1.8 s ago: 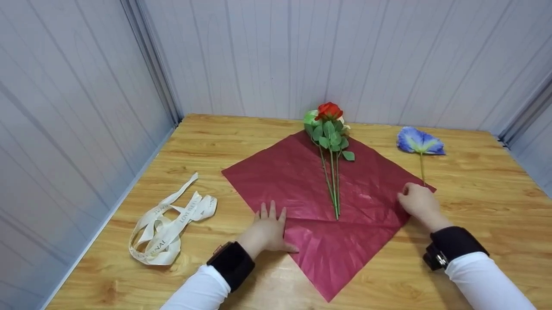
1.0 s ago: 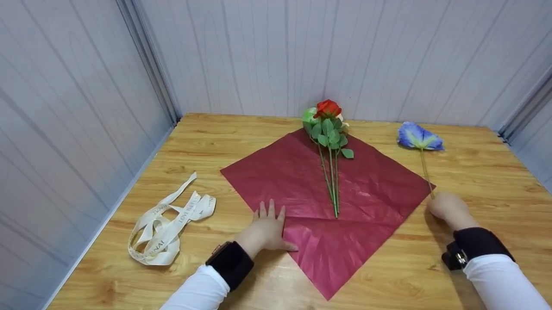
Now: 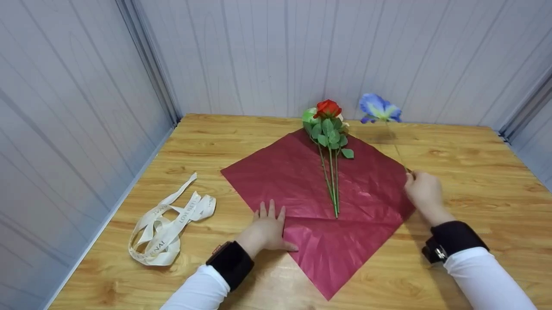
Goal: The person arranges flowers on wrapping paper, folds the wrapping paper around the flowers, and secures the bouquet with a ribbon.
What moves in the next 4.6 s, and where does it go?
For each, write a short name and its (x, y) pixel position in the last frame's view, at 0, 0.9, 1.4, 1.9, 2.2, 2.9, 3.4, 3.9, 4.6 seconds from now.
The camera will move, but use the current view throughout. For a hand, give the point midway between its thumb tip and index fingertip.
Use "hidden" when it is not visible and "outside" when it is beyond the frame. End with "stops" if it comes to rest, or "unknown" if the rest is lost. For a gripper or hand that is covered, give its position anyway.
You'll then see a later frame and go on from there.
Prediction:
blue artificial flower: (381, 113) (331, 118) (335, 122) (339, 129) stops
right hand: (407, 174) (352, 181) (348, 189) (345, 196) (344, 196) (359, 205) (364, 226) (371, 231) (373, 212)

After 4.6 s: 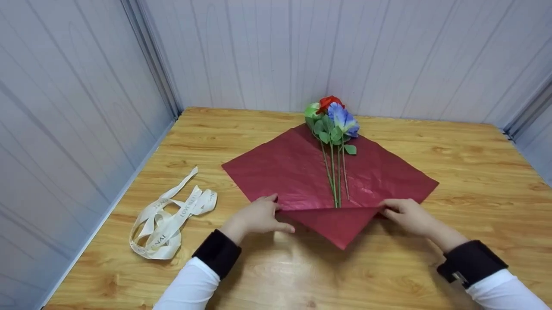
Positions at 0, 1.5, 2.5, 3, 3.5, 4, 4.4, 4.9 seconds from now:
dark red wrapping paper: (329, 189) (330, 177) stops
left hand: (286, 217) (287, 205) (300, 221) (299, 220) unknown
right hand: (375, 209) (366, 200) (307, 222) (333, 223) (332, 223) (336, 220) (344, 223) (384, 223)

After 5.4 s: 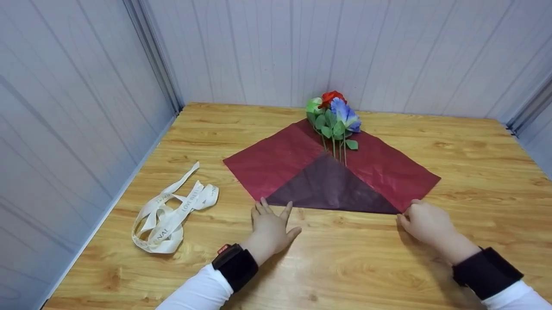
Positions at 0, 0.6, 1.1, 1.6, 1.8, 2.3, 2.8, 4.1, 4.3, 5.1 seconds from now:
left hand: (294, 213) (294, 214) (293, 213) (317, 193) (320, 190) (318, 191) (316, 192) (291, 186) (290, 186) (241, 168)
right hand: (403, 219) (322, 187) (319, 180) (321, 181) (322, 179) (321, 179) (338, 183) (355, 178) (333, 190) (329, 197)

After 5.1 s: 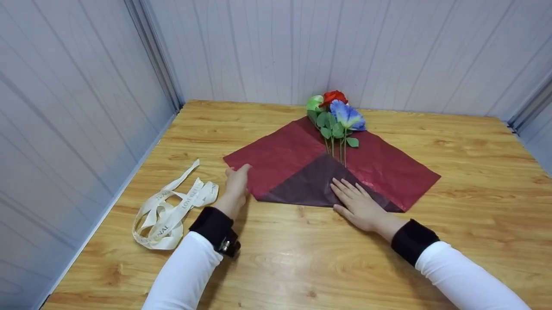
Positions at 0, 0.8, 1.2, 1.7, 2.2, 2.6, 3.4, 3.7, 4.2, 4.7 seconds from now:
dark red wrapping paper: (332, 171) (334, 168) (339, 167) (347, 167) (345, 167) (352, 161) (342, 166) (344, 166) (353, 156) (355, 157)
left hand: (241, 165) (260, 165) (275, 148) (299, 138) (312, 162) (326, 154) (306, 175) (305, 175) (332, 175) (331, 185)

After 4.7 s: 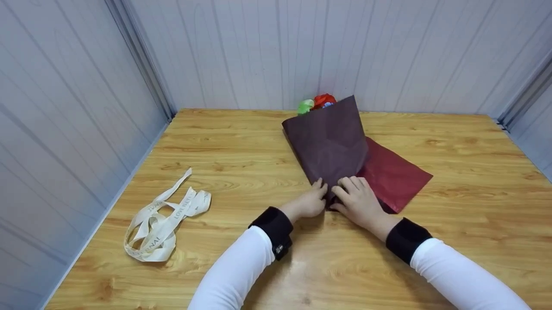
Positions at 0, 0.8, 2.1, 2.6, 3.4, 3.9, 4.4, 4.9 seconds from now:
blue artificial flower: (328, 105) (328, 105) (328, 105) (328, 112) (328, 123) (324, 122) (324, 128) (322, 127)
dark red wrapping paper: (347, 160) (347, 161) (345, 162) (345, 167) (343, 177) (343, 177) (338, 183) (338, 183)
bunch of red, green and cream roses: (317, 103) (317, 103) (317, 103) (314, 110) (308, 116) (308, 115) (302, 119) (303, 121)
left hand: (324, 189) (330, 196) (337, 210) (338, 220) (323, 195) (318, 184) (319, 202) (317, 177)
right hand: (330, 198) (329, 200) (370, 186) (331, 187) (322, 204) (321, 205) (320, 210) (317, 210)

